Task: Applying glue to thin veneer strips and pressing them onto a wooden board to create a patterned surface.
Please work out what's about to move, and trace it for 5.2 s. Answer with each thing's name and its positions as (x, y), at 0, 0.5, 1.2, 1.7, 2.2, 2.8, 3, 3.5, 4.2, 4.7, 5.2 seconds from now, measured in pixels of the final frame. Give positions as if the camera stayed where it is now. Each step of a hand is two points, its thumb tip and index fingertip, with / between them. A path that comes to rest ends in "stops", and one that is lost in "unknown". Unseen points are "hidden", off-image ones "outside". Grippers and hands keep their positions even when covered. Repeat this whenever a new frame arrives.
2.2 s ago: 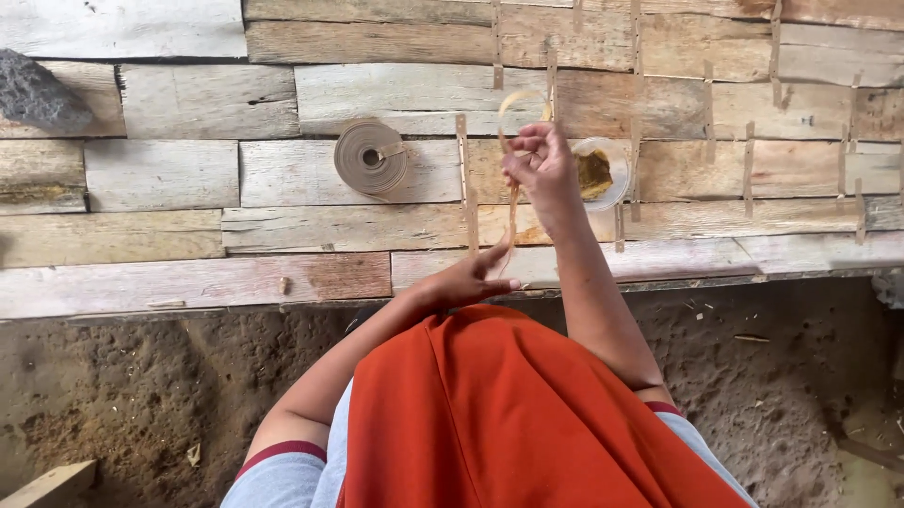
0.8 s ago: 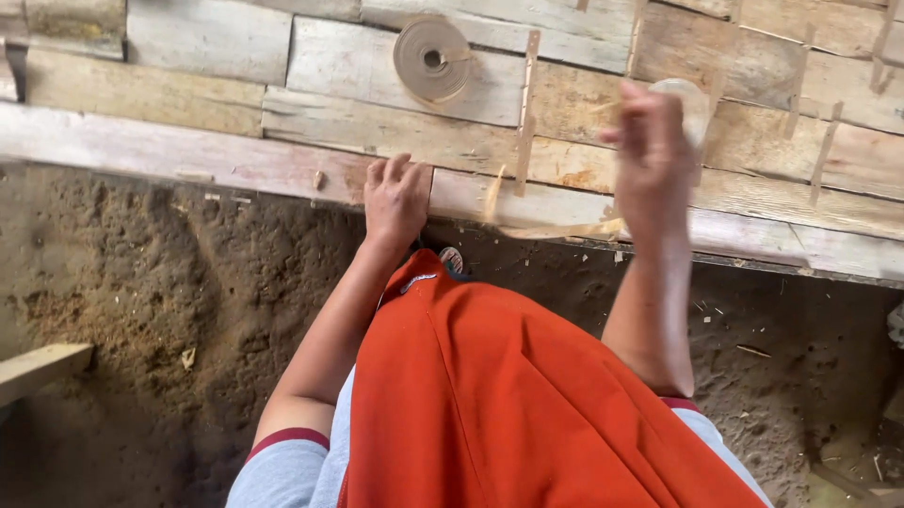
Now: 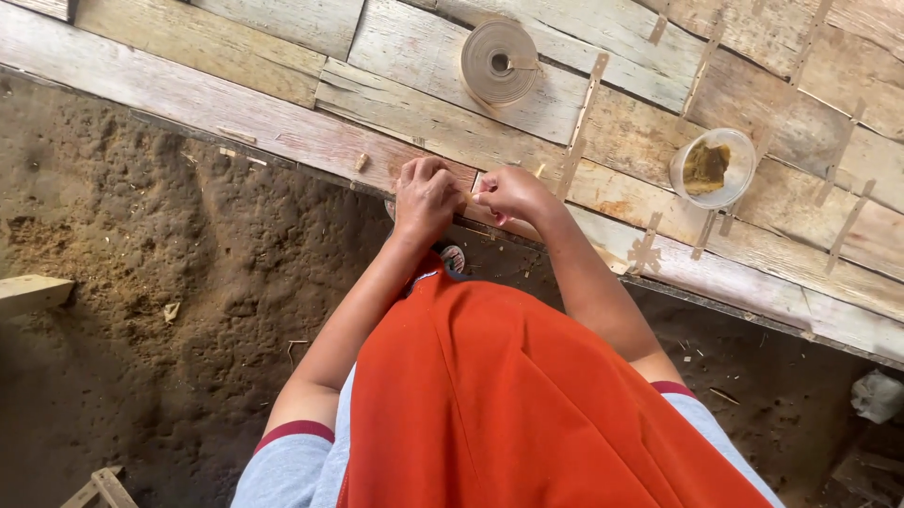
perforated brown tape strip: (530, 190) (581, 232) (585, 256) (611, 241) (606, 243) (559, 208) (550, 214) (534, 208) (548, 180) (511, 147) (451, 133)
left hand: (460, 196)/(455, 185) (470, 196)/(456, 194) (471, 196)/(455, 190) (472, 197)/(456, 190) (454, 199)/(447, 181) (461, 205)/(450, 172) (455, 192)/(454, 161) (547, 192)/(526, 128) (526, 181)/(519, 128) (435, 133)/(411, 103) (315, 90)/(281, 74)
right hand: (483, 203)/(483, 206) (481, 196)/(485, 200) (485, 193)/(483, 205) (523, 178)/(519, 186) (497, 200)/(516, 187) (513, 177)/(515, 172) (525, 169)/(522, 163) (563, 138)/(557, 120) (554, 163)/(553, 153) (583, 168)/(584, 159) (587, 177)/(589, 168)

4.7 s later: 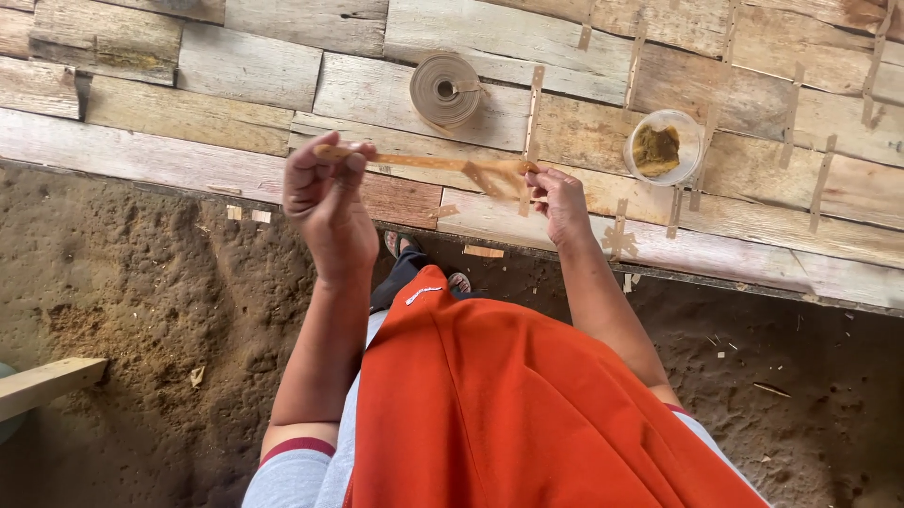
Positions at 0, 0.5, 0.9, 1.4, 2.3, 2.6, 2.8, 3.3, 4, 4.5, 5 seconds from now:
perforated brown tape strip: (445, 165) (393, 164) (373, 164) (330, 163) (417, 184) (425, 192) (427, 193) (426, 198) (438, 165) (437, 182) (444, 158)
shorter torn brown tape piece: hidden hidden hidden (537, 161) (576, 142) (559, 162) (559, 170) (560, 172) (545, 175) stops
left hand: (356, 158)/(331, 137) (257, 144)/(227, 136) (221, 147)/(197, 133) (229, 155)/(222, 137) (359, 152)/(374, 138) (375, 155)/(388, 142) (375, 156)/(387, 141) (378, 154)/(397, 143) (391, 158)/(384, 119) (378, 158)/(368, 135) (332, 170)/(314, 124)
right hand: (526, 176)/(527, 168) (534, 184)/(537, 176) (551, 193)/(552, 177) (594, 169)/(583, 176) (586, 196)/(580, 175) (580, 195)/(579, 186) (575, 198)/(569, 192) (592, 193)/(589, 184) (467, 214)/(462, 216) (519, 223)/(518, 232) (545, 214)/(543, 216)

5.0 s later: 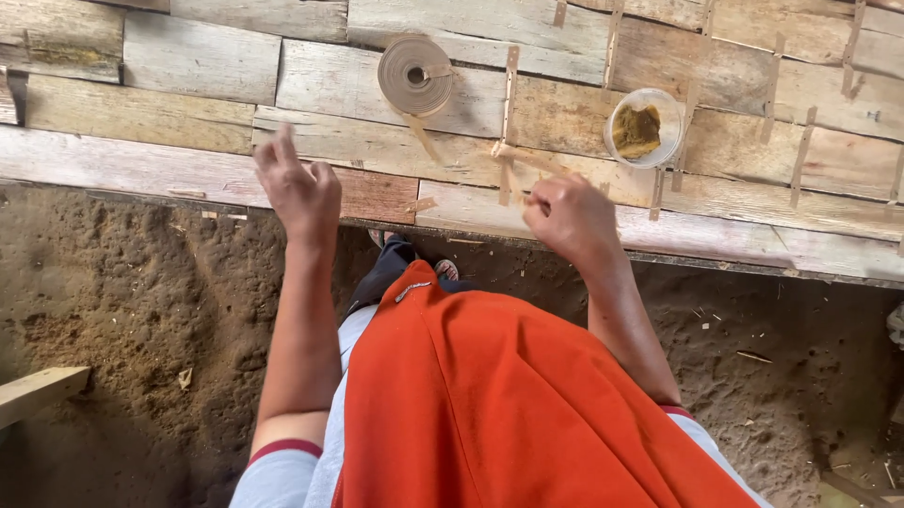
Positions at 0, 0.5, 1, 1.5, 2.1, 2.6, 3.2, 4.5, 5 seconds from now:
perforated brown tape strip: (431, 151) (495, 165) (462, 205) (446, 188) (433, 171) (434, 172) (428, 195) (461, 255) (480, 204)
left hand: (313, 167)/(290, 119) (481, 210)/(478, 212) (445, 200)/(460, 183) (418, 188)/(413, 148) (338, 143)/(351, 119) (356, 144)/(372, 110) (423, 175)/(413, 153) (413, 243)/(425, 206) (421, 248)/(433, 216)
right hand: (538, 206)/(535, 209) (493, 200)/(500, 205) (504, 184)/(501, 178) (508, 200)/(510, 195) (545, 189)/(543, 187) (580, 182)/(607, 167) (427, 204)/(440, 194) (434, 219)/(437, 221) (431, 226)/(441, 228)

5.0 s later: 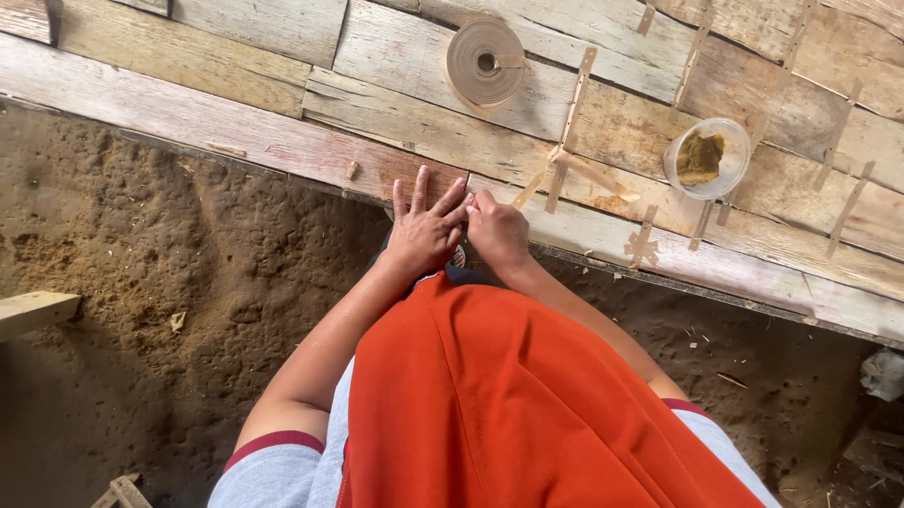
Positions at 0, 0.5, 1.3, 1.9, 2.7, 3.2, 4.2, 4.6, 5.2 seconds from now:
perforated brown tape strip: (524, 196) (534, 172) (563, 170) (566, 181) (680, 226) (717, 182) (663, 139) (639, 146) (587, 187)
left hand: (455, 230)/(473, 200) (466, 236)/(476, 208) (528, 167)/(544, 131) (545, 175)/(568, 168) (644, 235)/(653, 228) (672, 200)/(666, 195) (657, 141)/(658, 94) (668, 129)/(680, 105) (583, 195)/(582, 122)
right hand: (470, 209)/(479, 214) (488, 187)/(493, 190) (566, 154)/(571, 149) (624, 158)/(620, 146) (767, 227)/(769, 215) (817, 169)/(834, 160) (637, 182)/(666, 129) (636, 181)/(651, 130) (604, 146)/(581, 152)

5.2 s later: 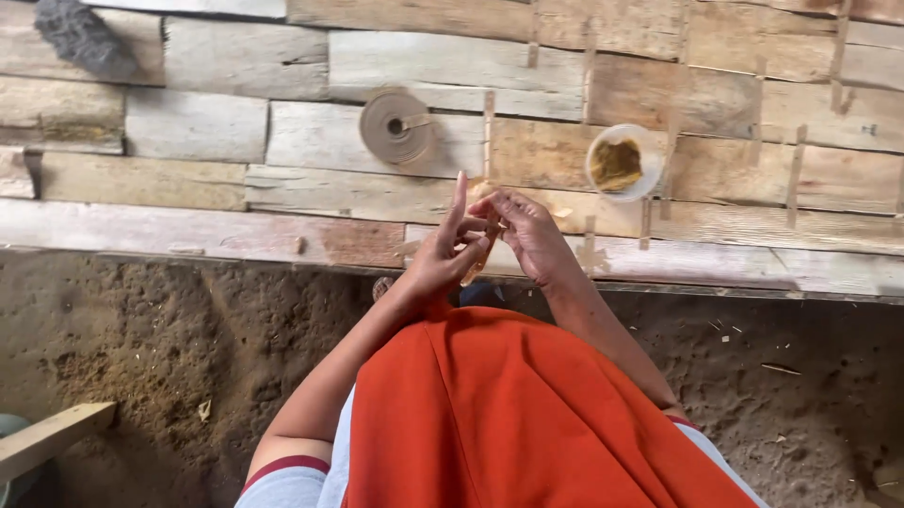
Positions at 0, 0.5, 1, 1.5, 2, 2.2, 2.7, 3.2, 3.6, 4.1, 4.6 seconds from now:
perforated brown tape strip: (486, 233) (399, 258) (408, 259) (410, 266) (412, 275) (413, 275) (413, 284) (435, 290) (483, 199) hidden hidden
left hand: (479, 244)/(460, 178) (371, 272)/(376, 239) (378, 246)/(391, 214) (398, 232)/(413, 209) (412, 233)/(419, 206) (411, 234)/(417, 205) (417, 256)/(416, 207) (415, 260)/(417, 211) (415, 265)/(416, 209) (417, 263)/(405, 196) (421, 259)/(408, 191)
right hand: (492, 191)/(478, 200) (382, 258)/(377, 262) (408, 255)/(403, 267) (411, 256)/(404, 269) (410, 262)/(405, 276) (409, 263)/(405, 276) (408, 269)/(408, 279) (420, 276)/(423, 283) (457, 212)/(475, 203) (418, 206)/(452, 199) (431, 186)/(457, 170)

